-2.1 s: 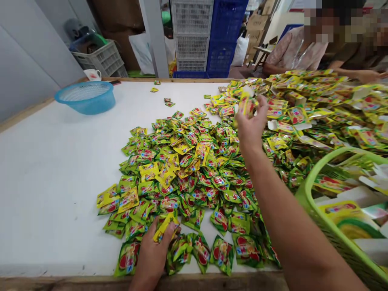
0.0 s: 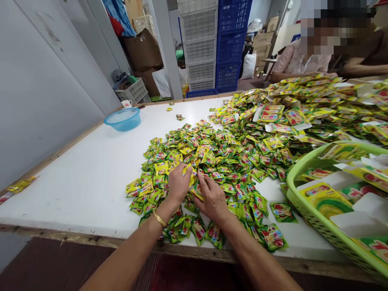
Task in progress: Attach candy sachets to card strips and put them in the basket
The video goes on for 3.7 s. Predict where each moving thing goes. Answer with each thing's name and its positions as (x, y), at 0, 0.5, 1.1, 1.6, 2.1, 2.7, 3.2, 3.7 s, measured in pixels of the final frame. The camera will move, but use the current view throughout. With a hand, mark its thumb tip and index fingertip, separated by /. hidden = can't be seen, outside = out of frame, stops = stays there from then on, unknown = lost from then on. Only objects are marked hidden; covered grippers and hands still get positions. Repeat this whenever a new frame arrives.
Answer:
yellow candy sachets: (189, 171) (191, 171) (190, 178) (188, 176) (187, 177) (189, 183) (191, 180) hidden
left hand: (190, 167)/(191, 170) (197, 171)/(194, 166) (196, 173)/(183, 183) (194, 182)/(186, 188) (194, 181)/(183, 189) (189, 186)/(195, 189) (194, 187)/(193, 180) (193, 184)/(188, 194)
right hand: (194, 194)/(198, 172) (197, 189)/(203, 168) (195, 193)/(197, 172) (195, 193)/(197, 172) (194, 195)/(196, 172) (191, 200)/(192, 178) (194, 195)/(197, 174) (191, 198)/(193, 177)

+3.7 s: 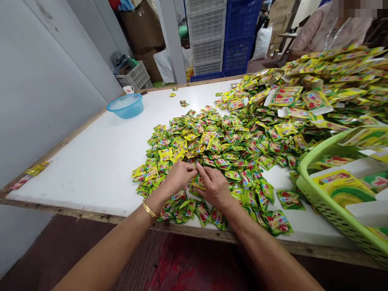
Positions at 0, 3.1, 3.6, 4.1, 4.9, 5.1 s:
yellow-green printed card sleeve: hidden hidden (205, 186) (192, 187) (195, 188) (198, 188)
green candy sachet: hidden hidden (168, 168) (185, 172) (191, 174) (192, 175)
left hand: (198, 170)/(192, 179) (175, 168)/(172, 169) (169, 169)/(167, 167) (184, 171)/(179, 169) (196, 179)/(200, 178) (196, 177)/(200, 170)

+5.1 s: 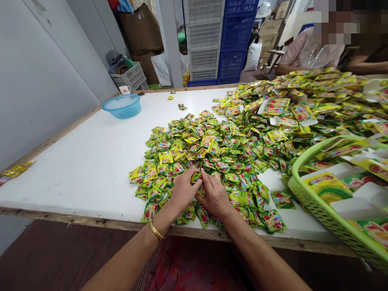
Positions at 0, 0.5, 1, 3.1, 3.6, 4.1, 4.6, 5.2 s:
yellow-green printed card sleeve: hidden hidden hidden hidden hidden (217, 108) (187, 177) (194, 182)
yellow candy sachet: (166, 158) (166, 158) (166, 158) (166, 158) (168, 158) (166, 144) (162, 162) (183, 170)
left hand: (199, 179)/(202, 172) (199, 184)/(202, 177) (195, 179)/(195, 177) (164, 164)/(169, 163) (170, 161)/(168, 154) (166, 146)/(166, 145) (170, 163)/(167, 161) (186, 172)/(184, 173)

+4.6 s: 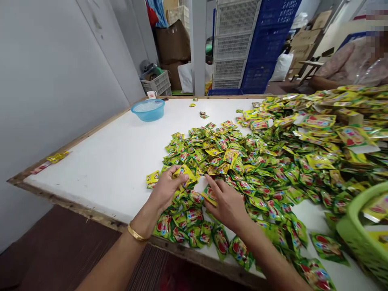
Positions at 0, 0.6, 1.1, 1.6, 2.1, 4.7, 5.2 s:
yellow-green printed card sleeve: (207, 194) (214, 200) (213, 199) (212, 199) (211, 197) hidden hidden
yellow candy sachet: (186, 174) (204, 186) (206, 185) (205, 185) (205, 185) hidden hidden
left hand: (194, 177)/(189, 173) (208, 189)/(206, 189) (209, 187)/(206, 189) (209, 188)/(208, 195) (209, 191)/(210, 185) (159, 168)/(161, 166) (167, 166)/(163, 164)

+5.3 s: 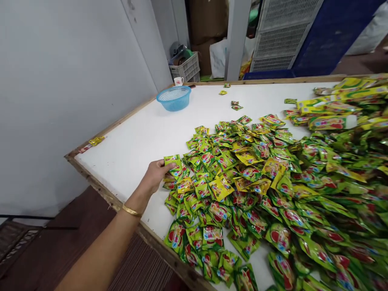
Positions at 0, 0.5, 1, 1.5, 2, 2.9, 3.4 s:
green candy sachets: (174, 165) (186, 201) (219, 191) (244, 212) (255, 215) (257, 230) hidden
yellow-green printed card sleeve: hidden (279, 270) (260, 266) (254, 243) (263, 250) (262, 263) (256, 256)
left hand: (182, 167)/(179, 166) (191, 196)/(182, 199) (215, 191)/(206, 197) (238, 208)/(232, 210) (253, 223)/(255, 209) (260, 237)/(261, 238) (258, 234)/(258, 236)

